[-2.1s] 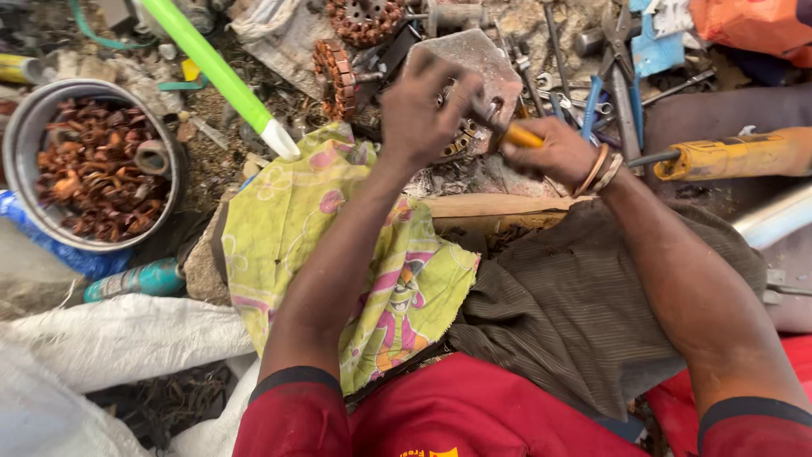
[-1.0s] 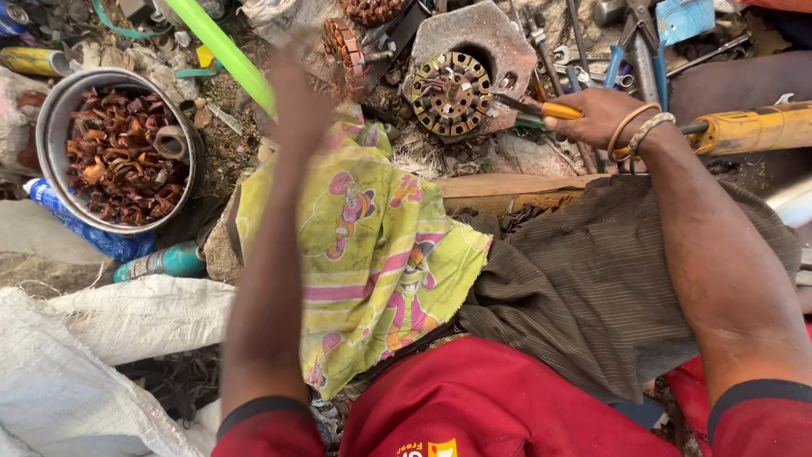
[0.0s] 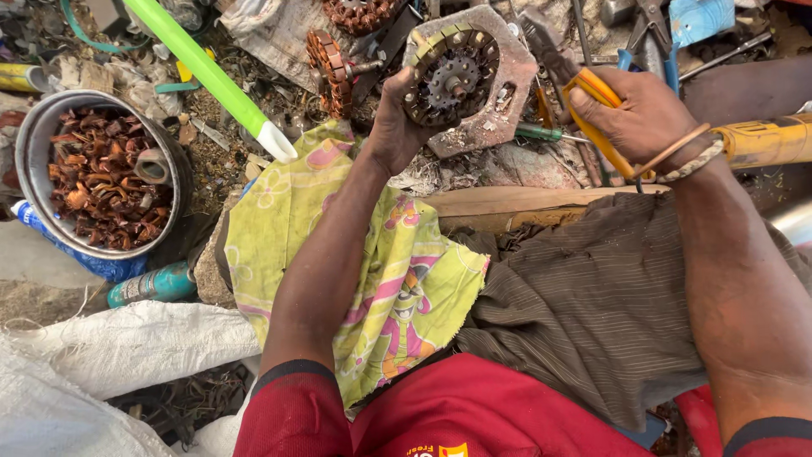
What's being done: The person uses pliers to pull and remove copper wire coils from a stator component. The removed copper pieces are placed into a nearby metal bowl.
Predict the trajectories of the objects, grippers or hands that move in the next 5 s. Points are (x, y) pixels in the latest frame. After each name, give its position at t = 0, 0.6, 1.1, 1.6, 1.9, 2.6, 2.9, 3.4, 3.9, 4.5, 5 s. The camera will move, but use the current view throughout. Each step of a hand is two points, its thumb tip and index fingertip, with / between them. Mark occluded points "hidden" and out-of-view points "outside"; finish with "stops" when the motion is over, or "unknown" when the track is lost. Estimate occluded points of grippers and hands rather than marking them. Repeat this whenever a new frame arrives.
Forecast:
yellow-handled pliers: (571, 83) (541, 134) (533, 137) (523, 136) (534, 153) (527, 145) (512, 155) (522, 147) (535, 142) stops
round slotted stator: (452, 79) (452, 103) (453, 104) (454, 108) (457, 111) (451, 117) (452, 108) (451, 112) (457, 107) (451, 108) (441, 108)
left hand: (406, 78)/(440, 63) (456, 160)/(448, 68) (459, 160)/(452, 68) (463, 154)/(453, 72) (465, 164)/(456, 87) (456, 140)/(443, 89) (437, 89)/(430, 107) (433, 76)/(411, 74) (426, 79)/(414, 74) (406, 58)/(399, 62) (393, 46)/(396, 41)
right hand: (570, 96)/(571, 90) (547, 149)/(554, 139) (527, 159)/(550, 151) (525, 152)/(550, 142) (529, 176)/(552, 169) (523, 173)/(532, 156) (518, 176)/(517, 165) (526, 161)/(533, 144) (523, 164)/(540, 151) (533, 164)/(543, 161) (548, 152)/(551, 141)

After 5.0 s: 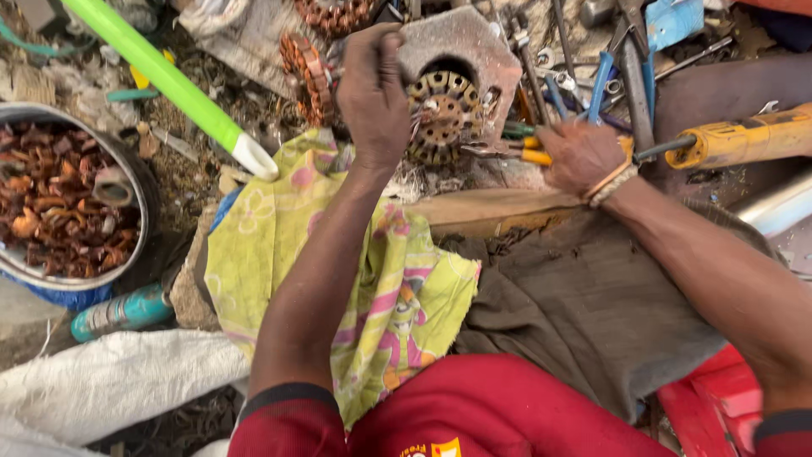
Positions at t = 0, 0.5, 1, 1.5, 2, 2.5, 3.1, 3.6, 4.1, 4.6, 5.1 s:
yellow-handled pliers: (521, 149) (509, 158) (515, 163) (515, 148) (531, 157) (527, 160) (518, 154) (514, 158) (521, 165) (522, 144) (517, 138)
round slotted stator: (440, 118) (447, 95) (448, 119) (445, 114) (451, 124) (465, 126) (448, 114) (445, 114) (449, 136) (442, 124) (440, 116)
left hand: (389, 53)/(390, 47) (464, 84)/(465, 87) (445, 74)/(423, 74) (431, 62)/(410, 76) (420, 57)/(385, 49) (483, 69)/(462, 82) (439, 54)/(417, 65) (429, 58)/(411, 66) (423, 55)/(405, 41) (421, 65)/(419, 56) (425, 69)/(420, 66)
right hand: (538, 155)/(540, 143) (514, 177)/(510, 176) (521, 175)/(525, 170) (506, 170)/(521, 142) (522, 172)/(534, 156) (531, 177)/(523, 148) (525, 161)/(524, 143) (522, 177)/(537, 165) (541, 164)/(537, 131) (534, 162)/(544, 153) (533, 152)/(533, 156)

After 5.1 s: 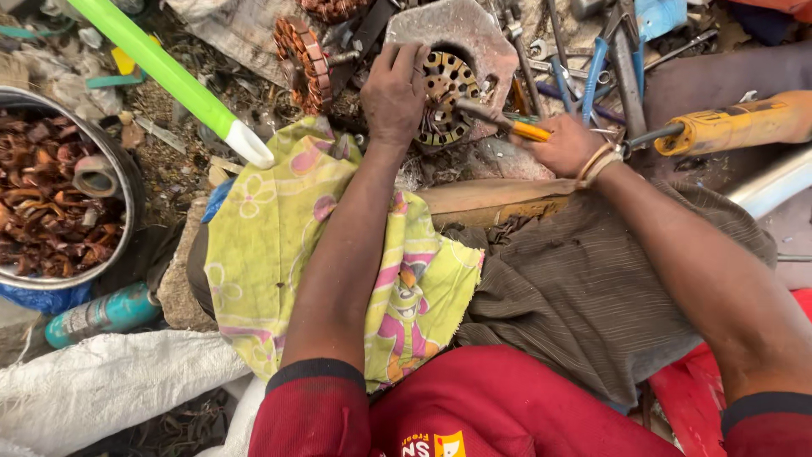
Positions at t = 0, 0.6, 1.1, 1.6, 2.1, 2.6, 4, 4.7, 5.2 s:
yellow-handled pliers: (511, 126) (537, 109) (565, 130) (648, 50) (626, 63) (633, 67) (497, 122) (497, 135) (482, 140)
round slotted stator: (439, 99) (432, 107) (471, 116) (471, 116) (471, 116) (471, 116) (422, 89) (431, 100) (422, 113)
left hand: (424, 53)/(418, 50) (411, 30)/(417, 25) (85, 25)/(77, 32) (415, 128)/(398, 128) (452, 115)/(444, 116) (388, 126)/(387, 121) (409, 59)/(403, 38) (406, 68)/(396, 61) (399, 65)/(388, 51)
right hand: (528, 139)/(527, 144) (533, 124)/(533, 134) (568, 142)/(559, 141) (649, 37)/(614, 44) (628, 65)/(600, 57) (632, 56)/(611, 50) (515, 140)/(515, 136) (494, 152)/(502, 132) (485, 160)/(501, 150)

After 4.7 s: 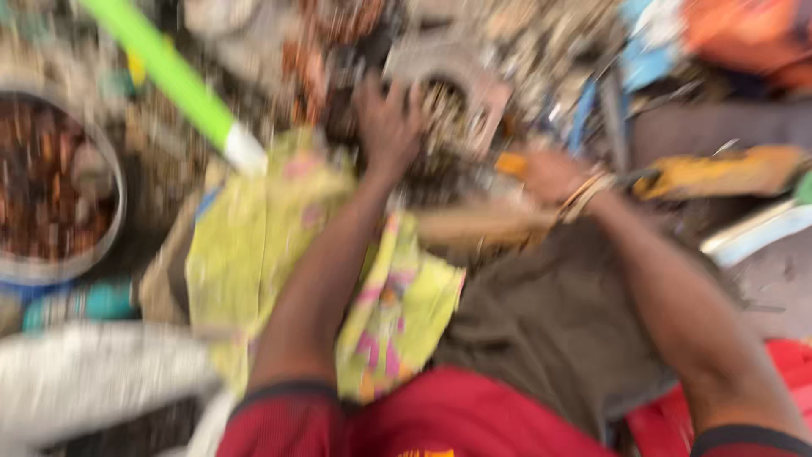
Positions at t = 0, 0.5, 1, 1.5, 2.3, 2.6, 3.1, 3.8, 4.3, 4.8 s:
yellow-handled pliers: (501, 161) (486, 164) (492, 166) (497, 162) (497, 145) (535, 124) (474, 191) (491, 160) (502, 150) (499, 162)
left hand: (415, 91)/(405, 84) (408, 87)/(398, 73) (416, 73)/(386, 51) (412, 68)/(392, 50) (411, 67)/(400, 59) (408, 66)/(399, 60) (438, 133)/(430, 155) (415, 75)/(394, 87) (405, 78)/(388, 84) (401, 73)/(388, 76)
right hand: (498, 177)/(506, 158) (488, 184)/(504, 175) (505, 184)/(505, 174) (488, 189)/(510, 186) (492, 162)/(511, 169) (516, 144)/(538, 156) (489, 208)/(494, 202) (500, 171)/(506, 167) (529, 162)/(520, 142) (495, 180)/(514, 145)

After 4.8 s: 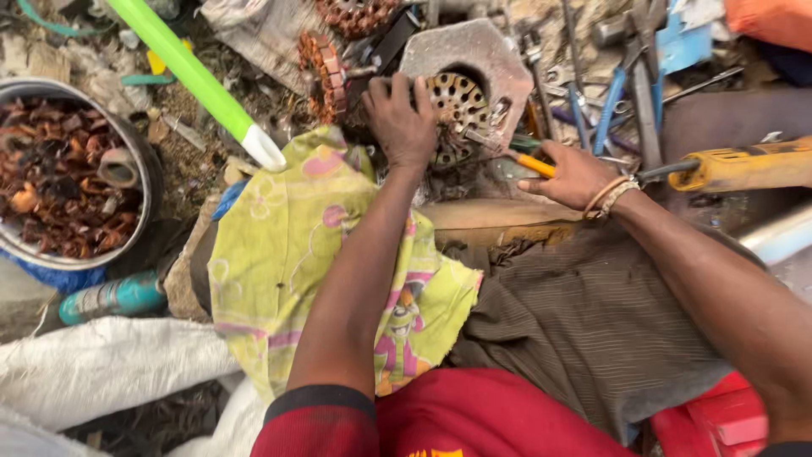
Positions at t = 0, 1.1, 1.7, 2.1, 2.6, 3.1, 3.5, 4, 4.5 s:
yellow-handled pliers: (518, 157) (487, 198) (510, 170) (503, 163) (505, 159) (517, 127) (512, 157) (580, 179) (533, 204)
round slotted stator: (450, 117) (456, 124) (447, 112) (440, 110) (442, 113) (449, 91) (445, 107) (441, 103) (456, 130)
left hand: (419, 65)/(405, 68) (430, 116)/(436, 105) (428, 74)/(408, 73) (427, 66)/(410, 73) (420, 63)/(407, 71) (423, 70)/(408, 56) (419, 61)/(406, 71) (410, 63)/(396, 70) (478, 170)/(468, 175)
right hand: (513, 177)/(533, 140) (502, 218)/(489, 200) (518, 184)/(519, 163) (512, 178)/(514, 156) (496, 173)/(516, 171) (524, 162)/(525, 149) (502, 186)/(524, 187) (574, 194)/(575, 185) (538, 222)/(533, 213)

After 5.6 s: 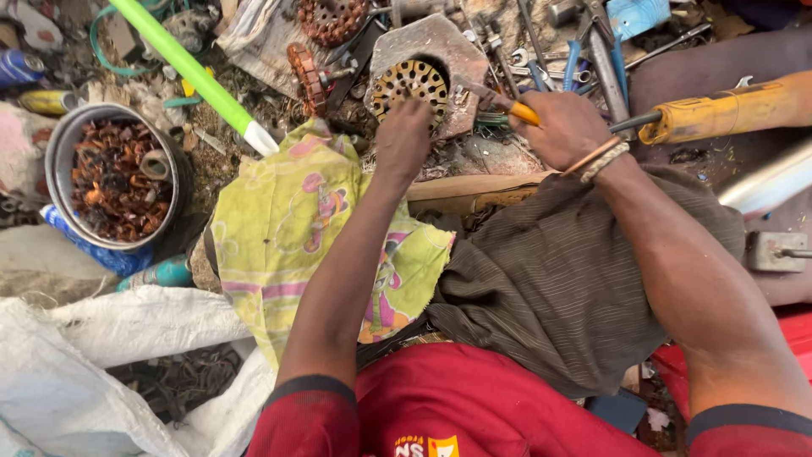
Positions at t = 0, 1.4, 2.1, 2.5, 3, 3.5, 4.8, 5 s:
yellow-handled pliers: (511, 107) (463, 136) (463, 133) (463, 139) (473, 140) (480, 115) (492, 107) (488, 115)
round slotted stator: (410, 95) (409, 118) (411, 103) (422, 114) (432, 102) (429, 101) (419, 98) (416, 104)
left hand: (424, 113)/(426, 107) (419, 167)/(416, 152) (419, 139)/(392, 93) (409, 140)/(404, 88) (434, 126)/(419, 74) (426, 49)/(423, 81) (444, 142)/(417, 114) (447, 150)/(415, 126)
right hand: (511, 114)/(530, 128) (466, 150)/(473, 141) (465, 154)/(473, 140) (469, 150)/(487, 135) (472, 163)/(496, 153) (504, 134)/(510, 106) (502, 127)/(511, 112) (496, 131)/(504, 117)

